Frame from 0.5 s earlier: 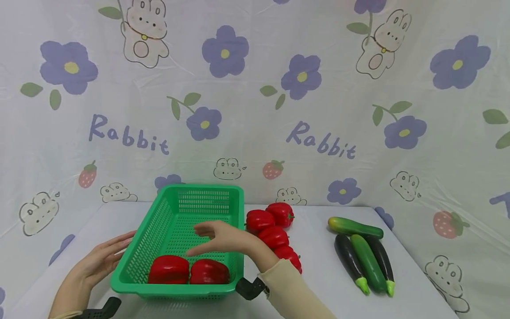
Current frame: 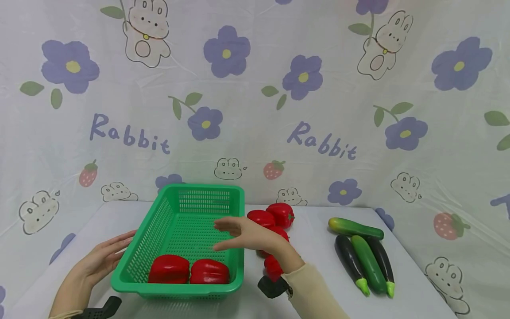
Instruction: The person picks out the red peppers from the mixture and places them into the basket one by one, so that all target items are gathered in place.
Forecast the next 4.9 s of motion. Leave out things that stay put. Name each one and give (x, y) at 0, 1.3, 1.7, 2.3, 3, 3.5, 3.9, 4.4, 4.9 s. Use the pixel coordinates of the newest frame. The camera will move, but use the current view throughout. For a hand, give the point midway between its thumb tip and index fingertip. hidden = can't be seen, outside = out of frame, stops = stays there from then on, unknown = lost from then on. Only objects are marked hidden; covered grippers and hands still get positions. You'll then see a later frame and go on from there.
red bell pepper: (279, 266) (279, 266) (279, 266) (279, 266) (279, 266) (281, 265) (281, 266) (285, 262) (290, 251)
right hand: (223, 227) (276, 234) (285, 232) (293, 234) (295, 238) (291, 246) (291, 249) (294, 246) (300, 236)

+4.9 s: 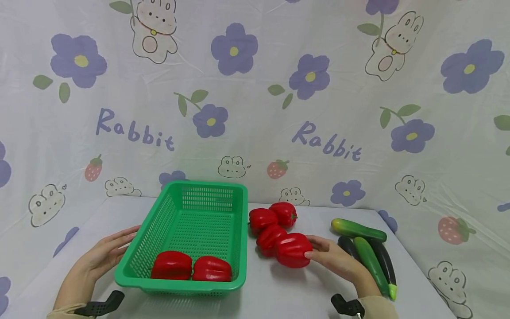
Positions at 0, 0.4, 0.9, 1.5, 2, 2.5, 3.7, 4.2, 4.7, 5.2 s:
red bell pepper: (293, 251) (293, 242) (292, 231) (283, 214) (273, 207) (264, 201) (233, 199) (220, 209) (213, 219) (211, 229)
right hand: (302, 236) (303, 230) (301, 221) (293, 206) (284, 200) (276, 195) (247, 193) (235, 200) (228, 208) (224, 218)

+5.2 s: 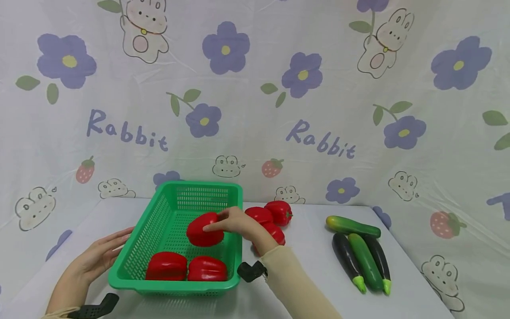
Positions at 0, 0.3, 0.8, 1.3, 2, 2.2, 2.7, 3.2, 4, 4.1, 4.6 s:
red bell pepper: (206, 229) (204, 236) (207, 239) (208, 242) (209, 244) stops
right hand: (219, 217) (217, 224) (218, 228) (217, 232) (218, 233) (218, 230) (219, 233) (219, 231) (213, 222) (214, 220) (222, 211)

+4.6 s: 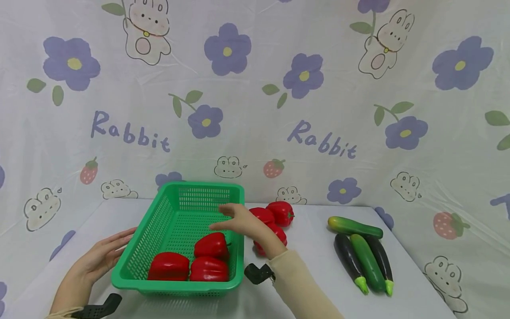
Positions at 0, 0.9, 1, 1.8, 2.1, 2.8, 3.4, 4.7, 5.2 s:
right hand: (223, 211) (239, 208) (241, 209) (258, 213) (263, 215) (273, 219) (277, 224) (276, 227) (276, 228)

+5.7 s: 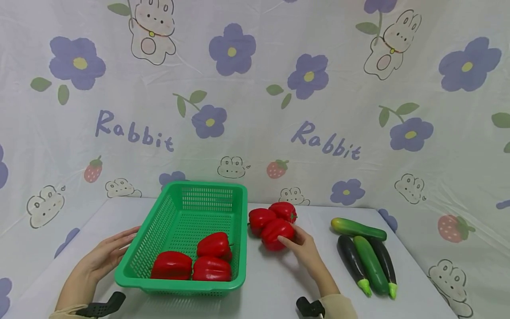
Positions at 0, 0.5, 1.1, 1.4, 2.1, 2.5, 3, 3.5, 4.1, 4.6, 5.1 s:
red bell pepper: (277, 235) (280, 225) (275, 211) (270, 208) (256, 199) (245, 195) (232, 196) (219, 198) (203, 207) (208, 213) (210, 219)
right hand: (285, 223) (287, 215) (282, 203) (278, 199) (266, 191) (256, 188) (243, 188) (230, 190) (214, 197) (221, 201) (222, 207)

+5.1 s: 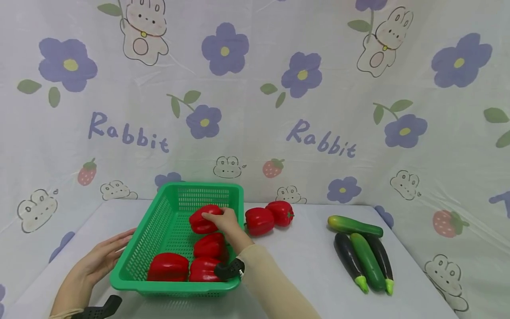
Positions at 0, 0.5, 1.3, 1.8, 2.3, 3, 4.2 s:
right hand: (218, 207) (223, 210) (225, 212) (223, 209) (221, 201) (226, 192) (264, 187)

